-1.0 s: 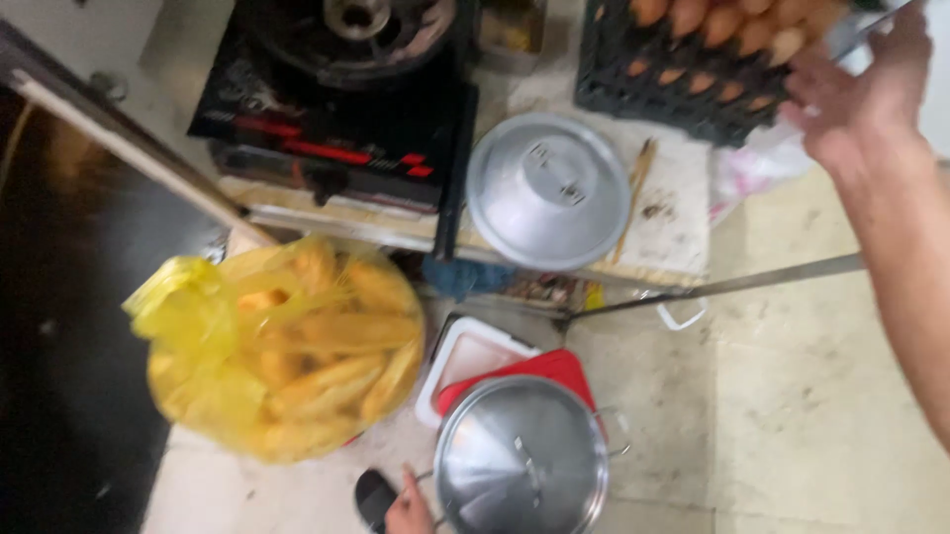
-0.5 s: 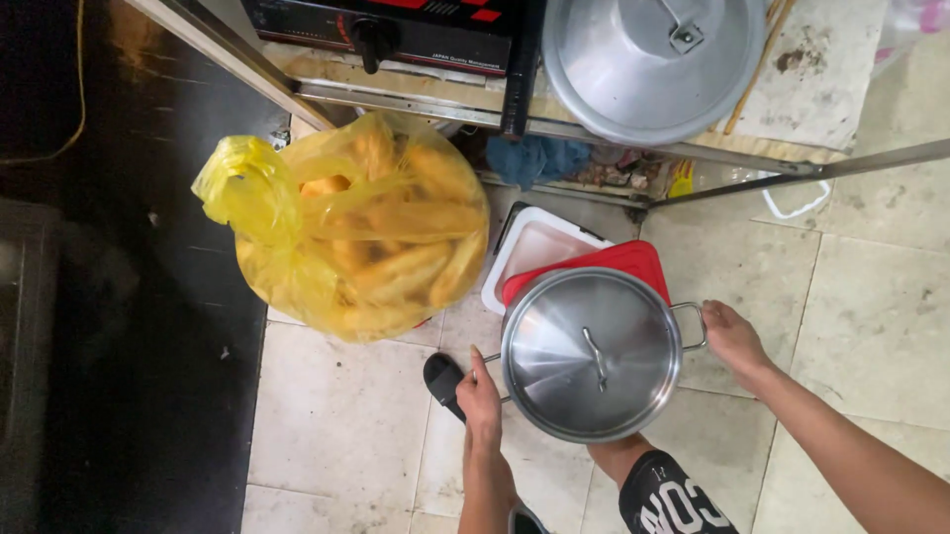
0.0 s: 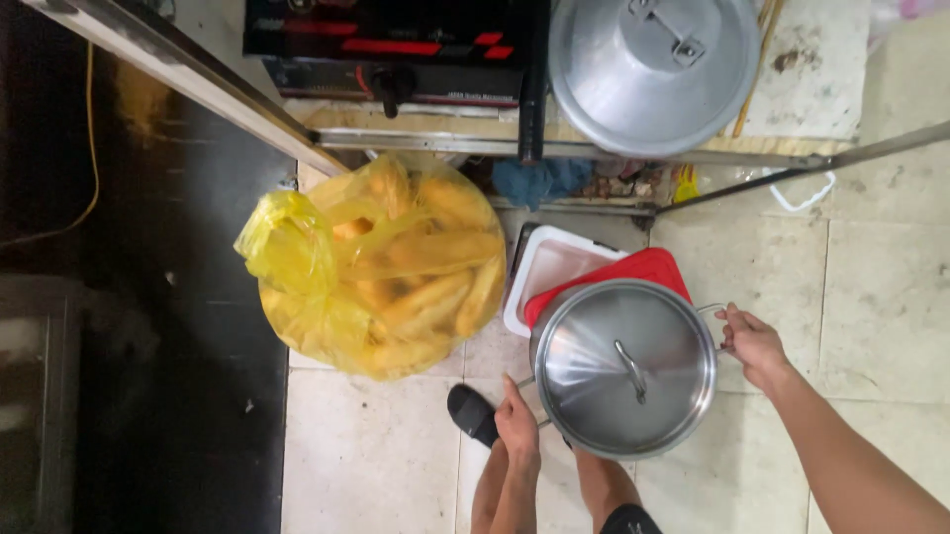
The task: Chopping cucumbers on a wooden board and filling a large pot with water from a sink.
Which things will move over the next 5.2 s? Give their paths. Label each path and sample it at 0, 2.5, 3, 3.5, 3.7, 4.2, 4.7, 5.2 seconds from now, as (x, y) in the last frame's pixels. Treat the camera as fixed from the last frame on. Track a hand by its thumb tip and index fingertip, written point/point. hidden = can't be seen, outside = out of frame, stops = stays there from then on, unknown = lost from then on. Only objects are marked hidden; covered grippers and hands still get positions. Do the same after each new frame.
large steel pot with lid: (623, 369) outside outside outside outside stops
left hand: (508, 380)/(531, 412) outside outside outside outside (359, 79)/(346, 24) (371, 103)/(348, 27) (387, 127)/(356, 58)

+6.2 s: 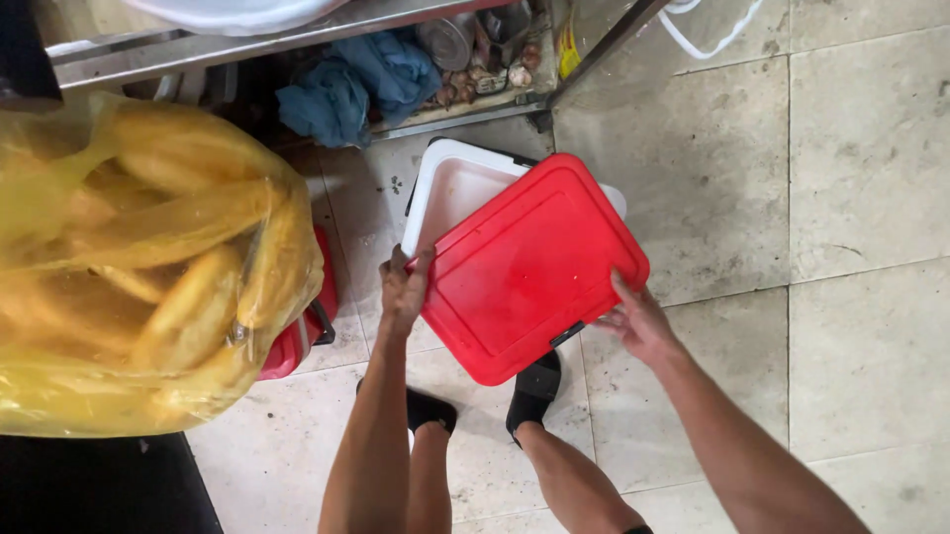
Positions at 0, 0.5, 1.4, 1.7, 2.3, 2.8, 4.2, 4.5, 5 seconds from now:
red cooler lid: (530, 268) (593, 251) (688, 375) (662, 358) (569, 268) (538, 258) (565, 194) (573, 197) (573, 197)
red cooler box with white interior: (475, 200) (519, 186) (554, 233) (471, 241) (516, 215) stops
left hand: (437, 255)/(420, 248) (481, 256)/(449, 272) (476, 197)/(455, 188) (443, 313)/(432, 332) (429, 310)/(441, 307) (457, 272)/(433, 270) (485, 300)/(477, 267) (403, 439)/(383, 421) outside
right hand: (614, 270)/(618, 273) (691, 248)/(694, 246) (779, 440)/(758, 418) (751, 424)/(729, 400) (662, 324)/(656, 317) (620, 299)/(639, 287) (667, 237)/(709, 218) (605, 312)/(641, 279) outside/(290, 508)

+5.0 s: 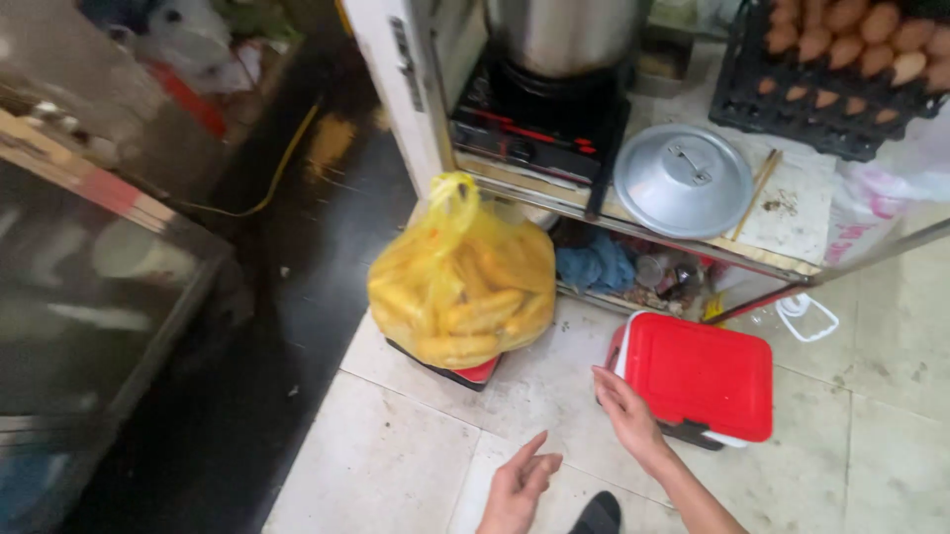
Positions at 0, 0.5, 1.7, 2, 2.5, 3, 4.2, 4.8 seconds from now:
left hand: (549, 466)/(544, 438) outside outside outside outside outside outside outside
right hand: (601, 393)/(596, 372) outside outside outside outside outside outside outside

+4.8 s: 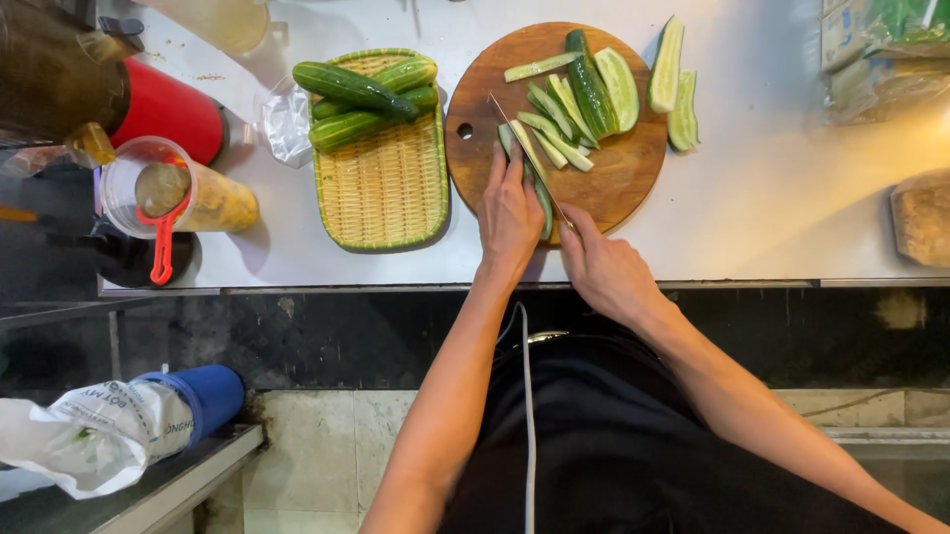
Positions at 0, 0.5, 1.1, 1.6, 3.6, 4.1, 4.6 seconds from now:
kitchen knife with wooden handle: (534, 171) (537, 169) (540, 176) (546, 167) (704, 258) hidden hidden
right hand: (564, 236)/(558, 212) (574, 238)/(566, 216) (575, 249)/(569, 226) (582, 236)/(575, 215) outside outside outside

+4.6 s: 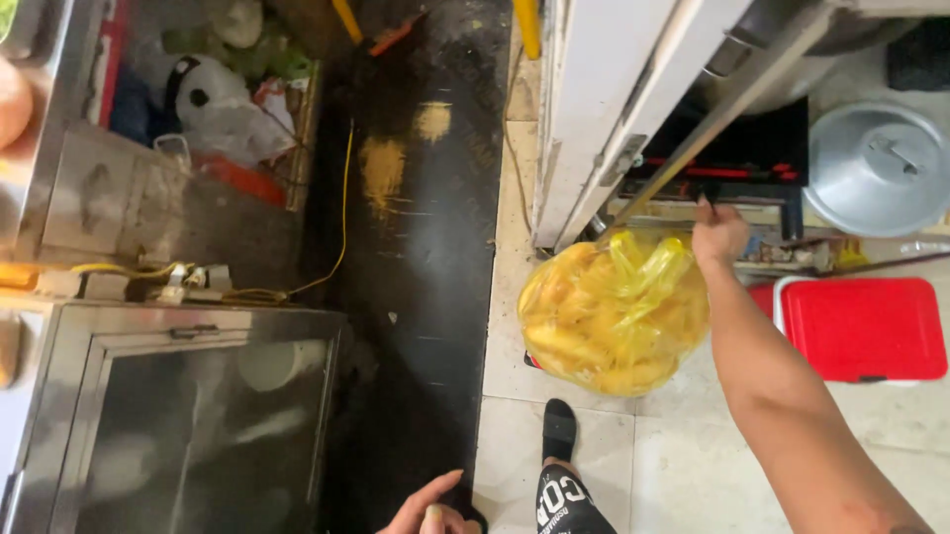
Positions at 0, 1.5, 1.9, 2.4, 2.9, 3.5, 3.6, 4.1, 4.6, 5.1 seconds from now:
right hand: (706, 203)/(715, 212) outside outside outside outside outside outside outside outside outside

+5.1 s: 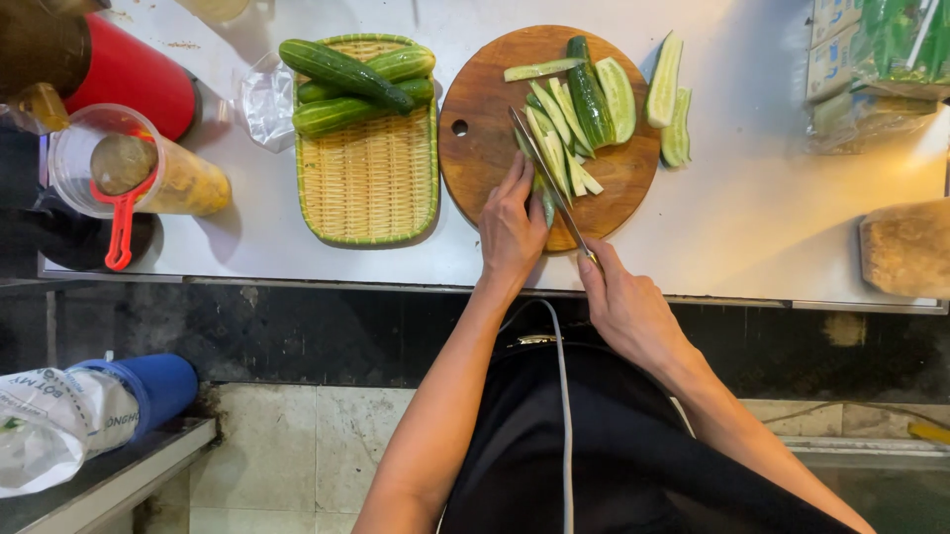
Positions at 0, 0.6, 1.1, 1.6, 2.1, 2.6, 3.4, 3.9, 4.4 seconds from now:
kitchen knife with wooden handle: (554, 185) (553, 173) (548, 166) (543, 186) (542, 185) (536, 178) (540, 194) (544, 197) (528, 168)
lengthwise-cut cucumber piece: (539, 178) (539, 178) (527, 168) (527, 179) stops
left hand: (537, 194)/(533, 161) (538, 198)/(534, 163) (526, 186)/(521, 155) (525, 188)/(522, 157) (517, 186)/(514, 148) (522, 185)/(516, 158) (519, 186)/(514, 161) (520, 186)/(516, 159) (522, 203)/(516, 180)
right hand: (583, 263)/(579, 246) (582, 251)/(580, 234) (578, 245)/(575, 228) (574, 258)/(571, 243) (574, 258)/(570, 240) (569, 253)/(566, 235) (575, 270)/(572, 254) (577, 273)/(574, 258) (560, 247)/(554, 231)

